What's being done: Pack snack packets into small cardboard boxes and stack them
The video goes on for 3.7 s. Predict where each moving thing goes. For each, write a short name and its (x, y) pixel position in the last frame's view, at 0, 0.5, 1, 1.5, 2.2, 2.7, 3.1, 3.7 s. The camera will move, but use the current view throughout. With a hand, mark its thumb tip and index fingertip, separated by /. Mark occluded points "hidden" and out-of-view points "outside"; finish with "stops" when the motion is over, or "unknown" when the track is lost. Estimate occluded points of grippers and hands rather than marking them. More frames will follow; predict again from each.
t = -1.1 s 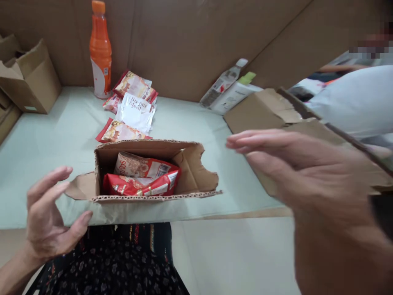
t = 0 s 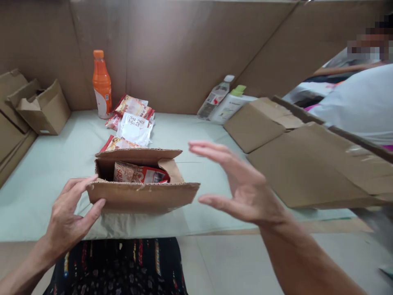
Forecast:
small cardboard box: (141, 182) (136, 182) (146, 185) (236, 155) (241, 118) (235, 121) stops
red-edged snack bag: (120, 145) (120, 145) (120, 145) (120, 145) (120, 145) (132, 160) (127, 164) (127, 166)
white Super Meal pouch: (135, 129) (135, 129) (135, 129) (135, 129) (135, 129) (135, 129) (126, 134) (137, 137)
left hand: (99, 196)/(97, 175) (100, 190)/(112, 177) (108, 192)/(119, 178) (149, 191)/(156, 178) (150, 197)/(156, 185) (139, 192)/(146, 183) (115, 179)/(122, 167) (113, 178)/(120, 169)
right hand: (187, 192)/(182, 150) (169, 204)/(158, 182) (179, 207)/(162, 179) (254, 161)/(263, 146) (237, 118)/(253, 106) (149, 175)/(144, 161) (137, 138)/(140, 138) (155, 142)/(157, 142)

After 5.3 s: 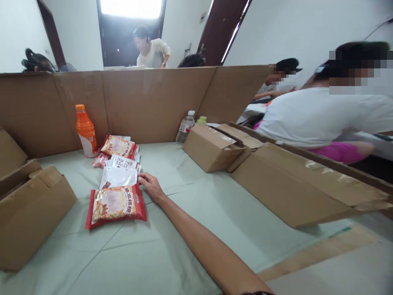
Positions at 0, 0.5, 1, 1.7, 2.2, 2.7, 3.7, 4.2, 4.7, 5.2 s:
cardboard box with shiny tape: hidden hidden (110, 270) (112, 278) (115, 265) (111, 268) (120, 264) (126, 268) (122, 262) (125, 265)
red-edged snack bag: (116, 205) (113, 203) (118, 193) (173, 206) (183, 210) (175, 148) (116, 257) stops
white Super Meal pouch: (120, 175) (120, 177) (120, 177) (120, 177) (120, 177) (120, 177) (120, 177) (124, 186) (125, 179) (125, 182)
right hand: (138, 177)/(135, 178) (118, 221)/(112, 201) (126, 188)/(127, 177) (185, 192)/(189, 175) (169, 206)/(173, 202) (168, 180)/(164, 187) (140, 171)/(136, 171) (132, 188)/(132, 183) (134, 177)/(135, 175) (132, 177)/(132, 173)

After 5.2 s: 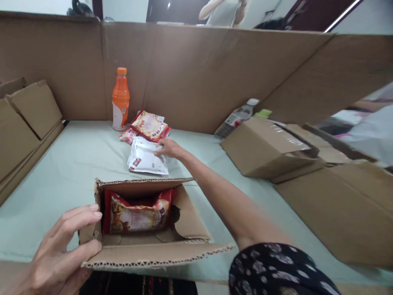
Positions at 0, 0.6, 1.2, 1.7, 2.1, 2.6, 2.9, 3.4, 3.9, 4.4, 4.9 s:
cardboard box with shiny tape: (147, 223) (151, 215) (153, 229) (152, 220) (155, 215) (148, 212) (136, 207) (322, 211) (328, 203) stops
white Super Meal pouch: (148, 157) (150, 176) (153, 216) (137, 225) (154, 236) hidden hidden hidden hidden hidden hidden
left hand: (77, 246)/(99, 252) (90, 241)/(102, 245) (92, 244)/(101, 248) (94, 239)/(103, 245) (104, 243)/(112, 222) (103, 226)/(120, 213) unknown

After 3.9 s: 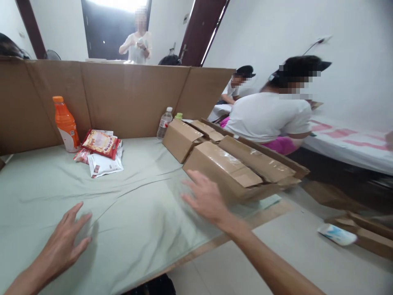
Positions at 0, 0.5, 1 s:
left hand: (84, 232)/(90, 215) (87, 204)/(87, 194) (88, 205)/(87, 194)
right hand: (184, 191)/(181, 182) (130, 186)/(129, 177) (116, 176)/(116, 169)

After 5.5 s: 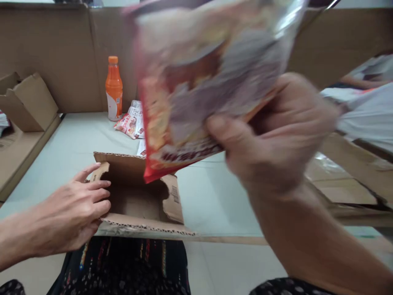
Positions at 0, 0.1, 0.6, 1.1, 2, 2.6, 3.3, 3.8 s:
cardboard box with barcode flap: hidden (140, 201) (143, 198) (142, 195) (146, 193) (143, 195) (143, 196) (144, 202)
red-edged snack bag: (209, 82) (151, 122) (131, 185) (134, 187) (140, 192) stops
white Super Meal pouch: (142, 149) (142, 149) (142, 149) (142, 149) (153, 151) (152, 149) (178, 144) (145, 191)
right hand: (202, 117)/(225, 128) (165, 148)/(186, 158) (148, 187)/(146, 189) unknown

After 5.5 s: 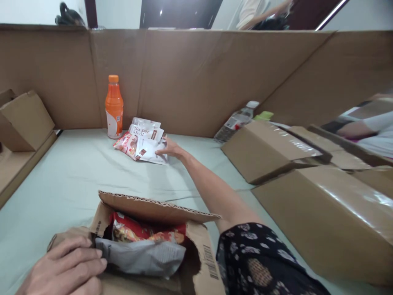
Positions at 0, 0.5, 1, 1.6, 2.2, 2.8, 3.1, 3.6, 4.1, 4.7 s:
cardboard box with barcode flap: hidden (160, 284) (159, 294) (149, 278) (151, 270) (146, 247) (159, 223) (236, 150) (243, 143) (243, 143)
white Super Meal pouch: hidden (183, 141) (146, 276) (136, 278) hidden hidden hidden hidden hidden hidden

